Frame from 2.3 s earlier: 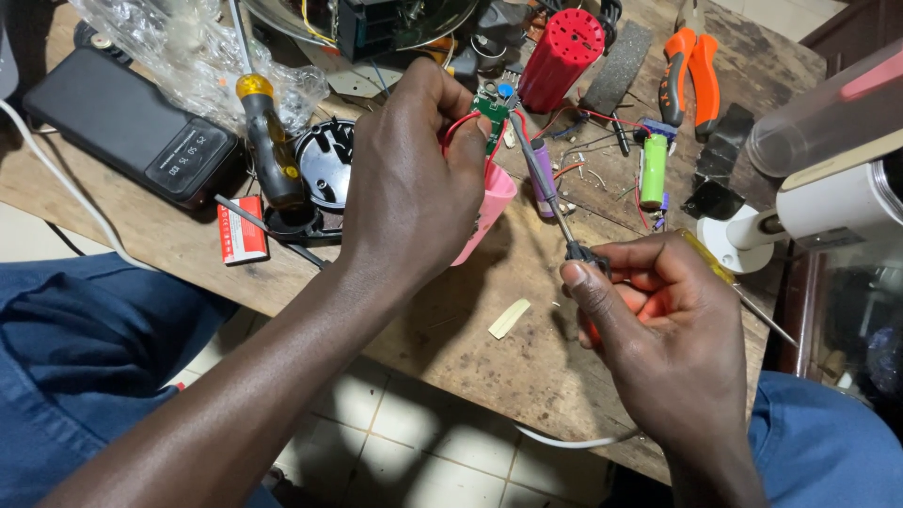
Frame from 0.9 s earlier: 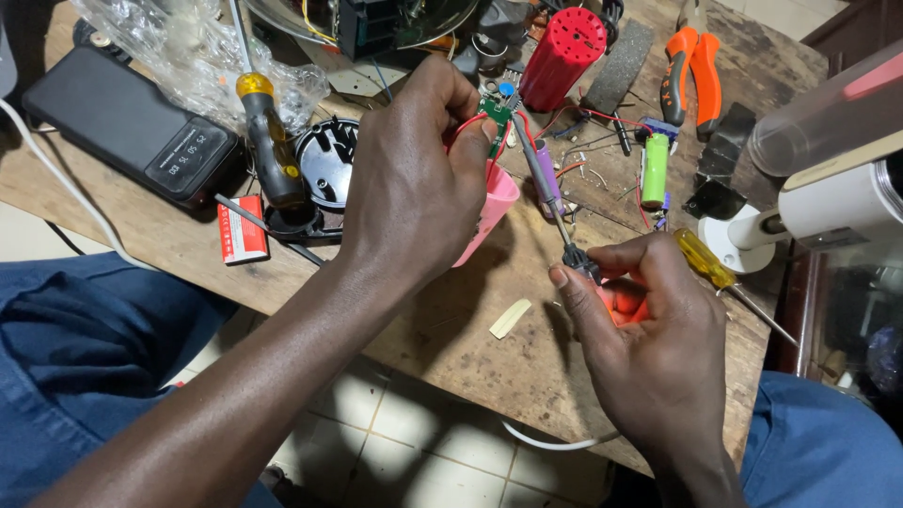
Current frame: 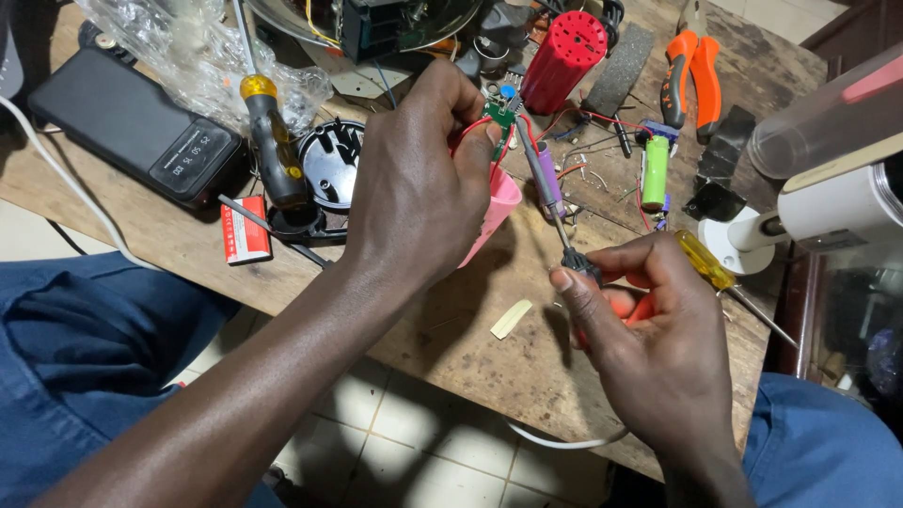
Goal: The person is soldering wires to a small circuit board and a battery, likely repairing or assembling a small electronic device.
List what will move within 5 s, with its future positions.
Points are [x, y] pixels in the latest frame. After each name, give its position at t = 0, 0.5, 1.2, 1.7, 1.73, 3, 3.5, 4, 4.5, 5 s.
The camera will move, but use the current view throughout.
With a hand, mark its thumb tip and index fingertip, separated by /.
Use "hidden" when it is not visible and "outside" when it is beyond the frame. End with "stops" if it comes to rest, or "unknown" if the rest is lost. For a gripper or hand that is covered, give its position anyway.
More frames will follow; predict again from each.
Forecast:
left hand: [486, 127]/[474, 133] [488, 127]/[476, 133] [488, 131]/[476, 133] [487, 130]/[480, 134] [486, 130]/[480, 132] [490, 129]/[500, 104] [482, 137]/[494, 108] [485, 144]/[491, 98] [495, 135]/[500, 111] [495, 132]/[492, 95]

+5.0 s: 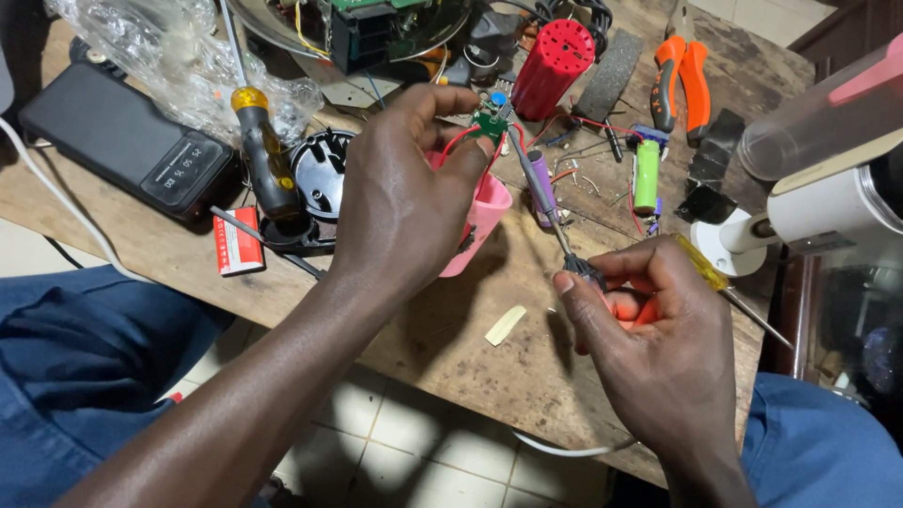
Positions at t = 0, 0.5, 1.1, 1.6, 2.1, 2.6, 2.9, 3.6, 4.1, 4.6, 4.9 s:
left hand: [485, 140]/[481, 104] [471, 134]/[464, 118] [472, 135]/[463, 126] [471, 133]/[464, 130] [472, 135]/[466, 134] [475, 142]/[472, 143] [477, 147]/[473, 149] [480, 146]/[475, 148] [480, 148]/[475, 150] [480, 152]/[475, 152] [485, 157]/[480, 157]
right hand: [563, 279]/[593, 281] [563, 280]/[591, 282] [557, 280]/[587, 280] [555, 279]/[586, 279] [554, 280]/[587, 280] [556, 282]/[586, 280] [554, 282]/[577, 279] [550, 285]/[578, 285] stops

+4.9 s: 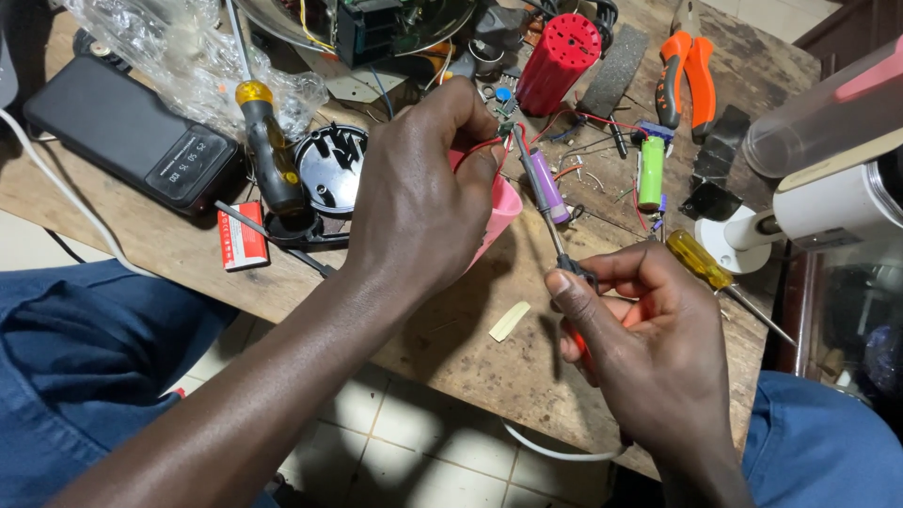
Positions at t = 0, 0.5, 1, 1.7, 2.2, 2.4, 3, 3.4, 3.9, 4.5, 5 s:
pink plastic casing: [499, 216] [502, 216] [504, 216] [506, 217] [505, 214] [496, 219] [487, 217] stops
left hand: [491, 150]/[486, 150] [488, 162]/[497, 156] [485, 165]/[500, 155] [498, 164]/[504, 162] [491, 165]/[503, 157] [490, 151]/[489, 149] [476, 137]/[477, 126] [470, 140]/[489, 109] [474, 134]/[491, 107] [480, 132]/[487, 109] [485, 133]/[486, 126]
right hand: [554, 282]/[578, 281] [555, 285]/[582, 285] [549, 286]/[574, 289] [556, 285]/[575, 290] [551, 286]/[575, 291] [557, 283]/[584, 284] [557, 279]/[588, 287] [557, 277]/[587, 286] [551, 283]/[587, 281] [557, 279]/[589, 282] [562, 280]/[596, 279]

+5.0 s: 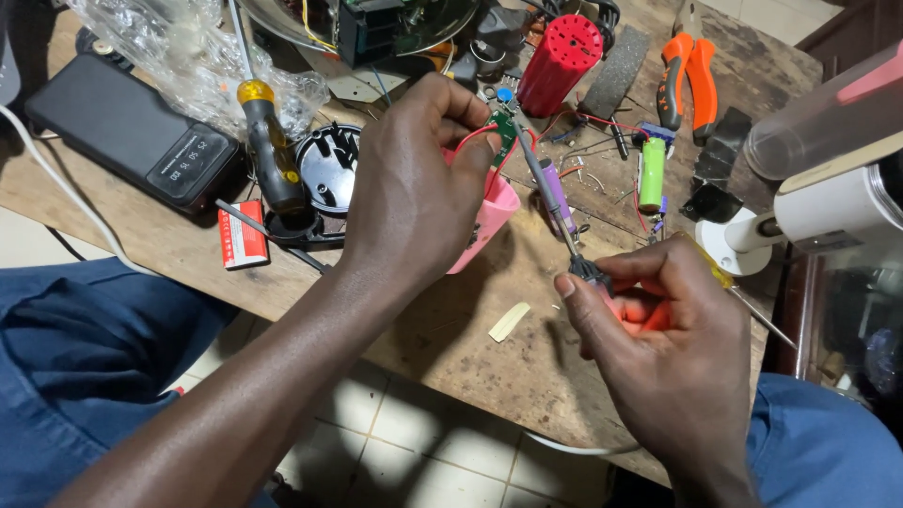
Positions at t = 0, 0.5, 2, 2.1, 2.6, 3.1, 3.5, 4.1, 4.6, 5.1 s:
left hand: [487, 134]/[489, 128] [495, 137]/[494, 139] [485, 152]/[498, 144] [483, 151]/[497, 145] [485, 152]/[501, 147] [480, 154]/[500, 146] [479, 151]/[498, 146] [493, 142]/[491, 135] [485, 138]/[482, 136] [484, 139]/[485, 129]

